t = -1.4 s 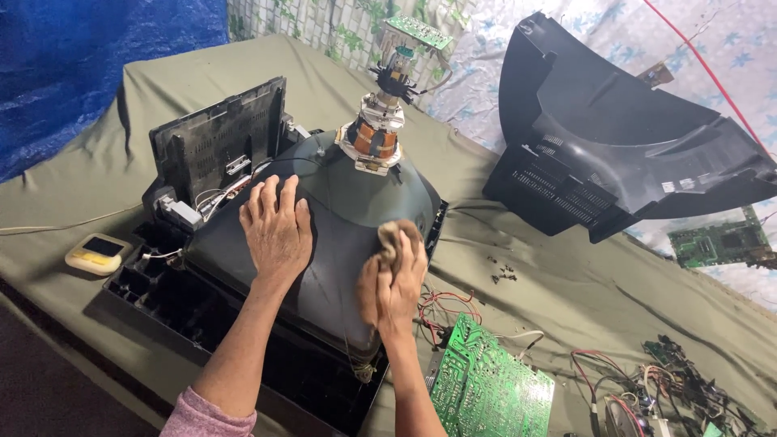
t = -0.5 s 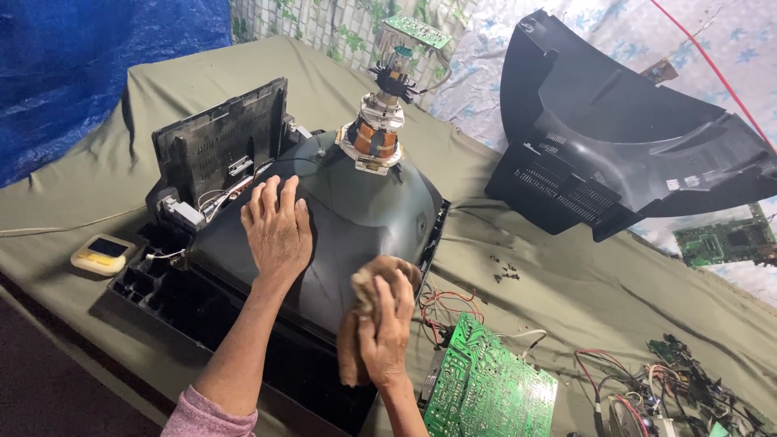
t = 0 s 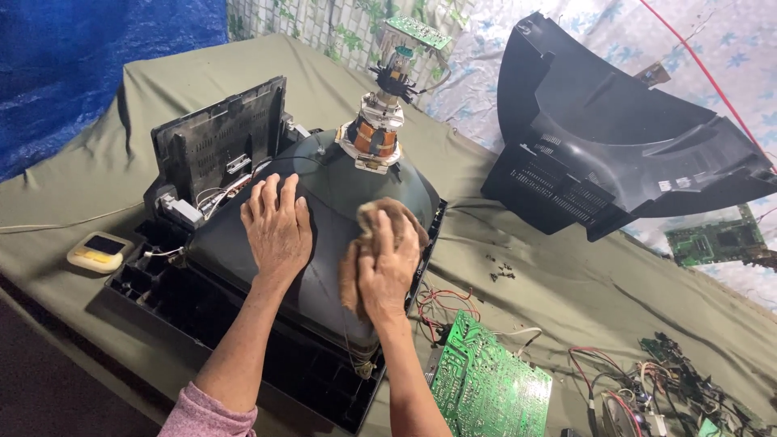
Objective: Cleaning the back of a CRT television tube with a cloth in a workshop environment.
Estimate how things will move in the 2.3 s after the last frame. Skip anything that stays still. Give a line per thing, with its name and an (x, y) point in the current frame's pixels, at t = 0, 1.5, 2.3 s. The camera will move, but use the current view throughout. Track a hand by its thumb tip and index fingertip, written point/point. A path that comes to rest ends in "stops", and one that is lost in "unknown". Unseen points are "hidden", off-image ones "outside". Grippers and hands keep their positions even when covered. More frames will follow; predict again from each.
brown cleaning cloth: (379, 231) (410, 254) (345, 270)
right hand: (368, 250)/(383, 214) (400, 271)/(420, 248) (341, 302)/(349, 249)

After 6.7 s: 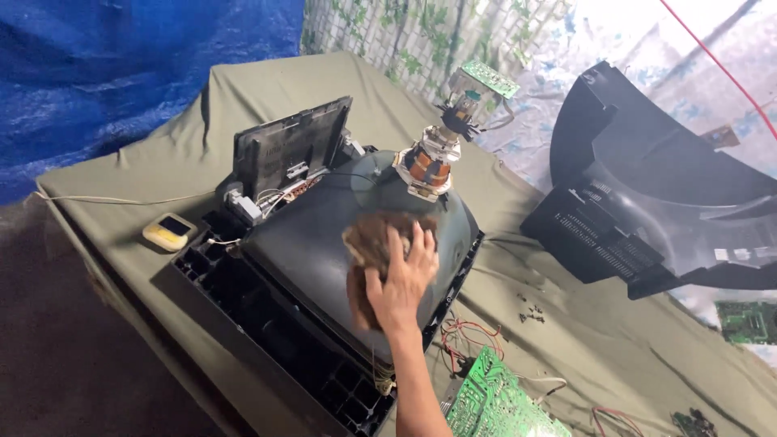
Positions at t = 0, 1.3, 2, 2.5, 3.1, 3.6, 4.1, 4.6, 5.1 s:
brown cleaning cloth: (376, 246) (369, 252) (367, 232) (317, 216) (346, 224) (307, 249) (348, 210) (380, 151) (363, 155)
left hand: outside/(141, 418) (382, 273)/(383, 238) (377, 230)/(370, 211) (323, 198)/(313, 192) (352, 217)/(345, 203) (314, 244)/(302, 233) (349, 205)/(346, 193) (388, 128)/(381, 136) (385, 152)/(361, 124)
right hand: (374, 273)/(391, 229) (399, 288)/(421, 263) (395, 285)/(415, 264) (398, 286)/(416, 264) (397, 285)/(416, 263) (398, 284)/(418, 263) (397, 283)/(415, 261) stops

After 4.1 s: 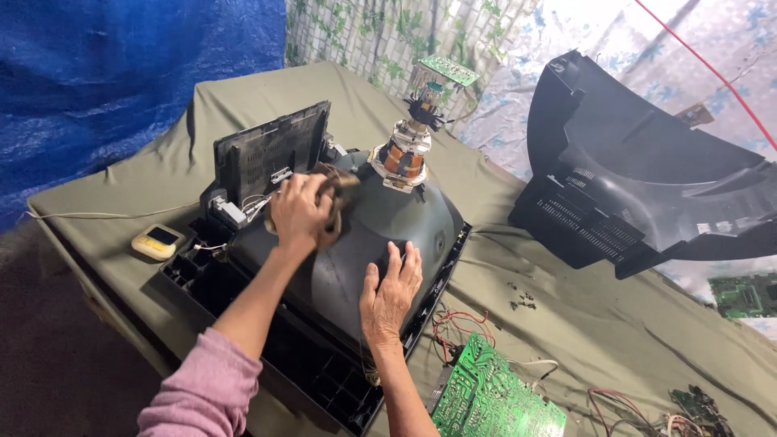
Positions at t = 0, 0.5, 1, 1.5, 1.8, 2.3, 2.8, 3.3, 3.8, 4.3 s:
brown cleaning cloth: (325, 200) (355, 142) (339, 147) (303, 192) (335, 207) (305, 202) (294, 253) (331, 214) (275, 238) (336, 221)
left hand: (326, 195)/(322, 184) (361, 119)/(355, 127) (359, 142)/(336, 118) (322, 199)/(304, 176) (350, 228)/(339, 197) (306, 193)/(298, 181) (304, 253)/(284, 232) (341, 219)/(331, 196) (274, 224)/(258, 215) (348, 222)/(336, 200)

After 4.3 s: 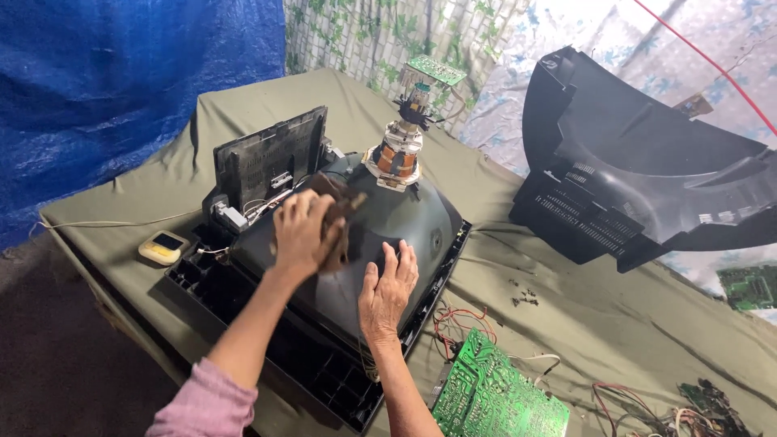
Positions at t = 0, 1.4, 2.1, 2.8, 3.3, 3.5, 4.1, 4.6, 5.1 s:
brown cleaning cloth: (330, 221) (338, 222) (379, 244) (361, 225) (386, 250) (386, 240) (396, 244) (432, 207) (407, 233)
left hand: (341, 222)/(330, 201) (345, 220)/(334, 205) (337, 224)/(345, 212) (300, 220)/(295, 203) (359, 220)/(353, 203) (354, 212)/(352, 202) (355, 216)/(354, 200) (354, 217)/(353, 200) (349, 216)/(347, 200)
right hand: (373, 265)/(384, 244) (384, 269)/(405, 244) (362, 265)/(393, 241) (370, 222)/(374, 204) (398, 261)/(398, 234) (364, 252)/(392, 226) (390, 260)/(394, 241) (436, 193)/(434, 181) (413, 241)/(412, 222)

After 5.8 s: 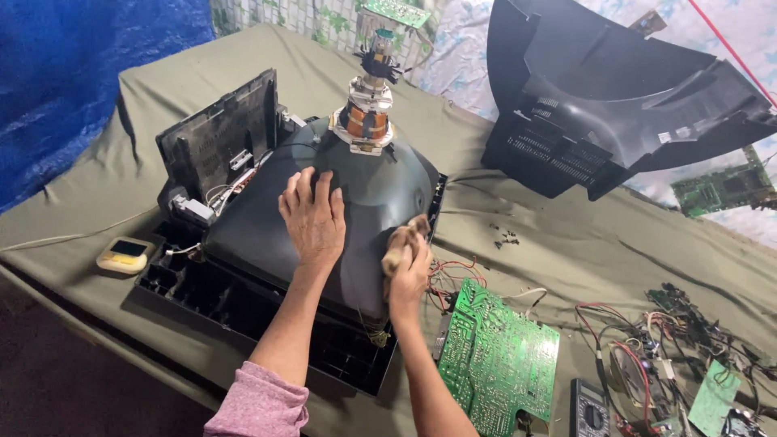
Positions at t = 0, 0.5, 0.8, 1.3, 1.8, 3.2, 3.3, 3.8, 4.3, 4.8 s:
brown cleaning cloth: (403, 245) (381, 230) (415, 232) (373, 234) (408, 223) (372, 192) (373, 211) (383, 253) (413, 177) (433, 189)
right hand: (408, 249)/(415, 233) (379, 241)/(389, 217) (416, 237)/(416, 224) (358, 257)/(372, 223) (409, 232)/(413, 211) (350, 224)/(353, 193) (356, 243)/(361, 213) (373, 278)/(380, 246) (413, 179)/(416, 160) (434, 180)/(434, 181)

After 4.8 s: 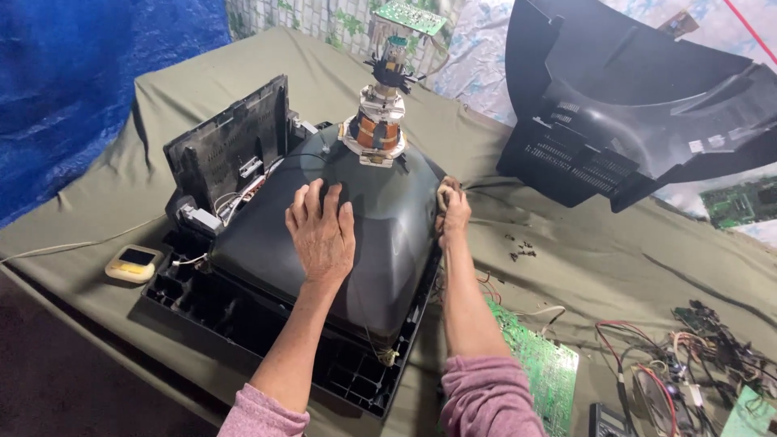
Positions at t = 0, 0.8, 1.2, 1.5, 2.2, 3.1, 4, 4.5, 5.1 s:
brown cleaning cloth: (446, 197) (404, 262) (383, 210) (376, 263) (375, 214) (381, 281) (396, 201) (393, 267) (406, 197)
left hand: (346, 204)/(338, 187) (343, 204)/(336, 188) (339, 203)/(335, 188) (333, 204)/(334, 189) (314, 209)/(320, 192) stops
right hand: (447, 187)/(446, 189) (391, 270)/(410, 248) (353, 234)/(360, 204) (351, 296)/(355, 272) (347, 239)/(352, 212) (356, 321)/(357, 297) (382, 211)/(399, 183) (370, 287)/(389, 256) (391, 207)/(411, 184)

